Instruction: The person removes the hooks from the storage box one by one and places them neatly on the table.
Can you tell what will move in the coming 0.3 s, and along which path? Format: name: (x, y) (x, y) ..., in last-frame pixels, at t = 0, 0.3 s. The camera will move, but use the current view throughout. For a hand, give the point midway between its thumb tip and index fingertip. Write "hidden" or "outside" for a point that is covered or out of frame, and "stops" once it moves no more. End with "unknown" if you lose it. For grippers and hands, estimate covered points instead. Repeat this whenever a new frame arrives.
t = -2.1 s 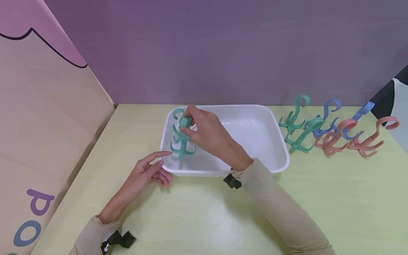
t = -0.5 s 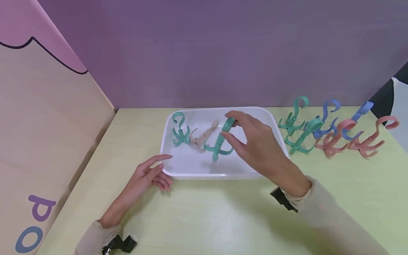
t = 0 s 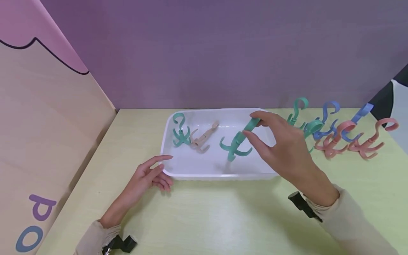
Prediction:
green plastic multi-prong hook: (239, 139) (254, 136)
right hand: (255, 125) (273, 121)

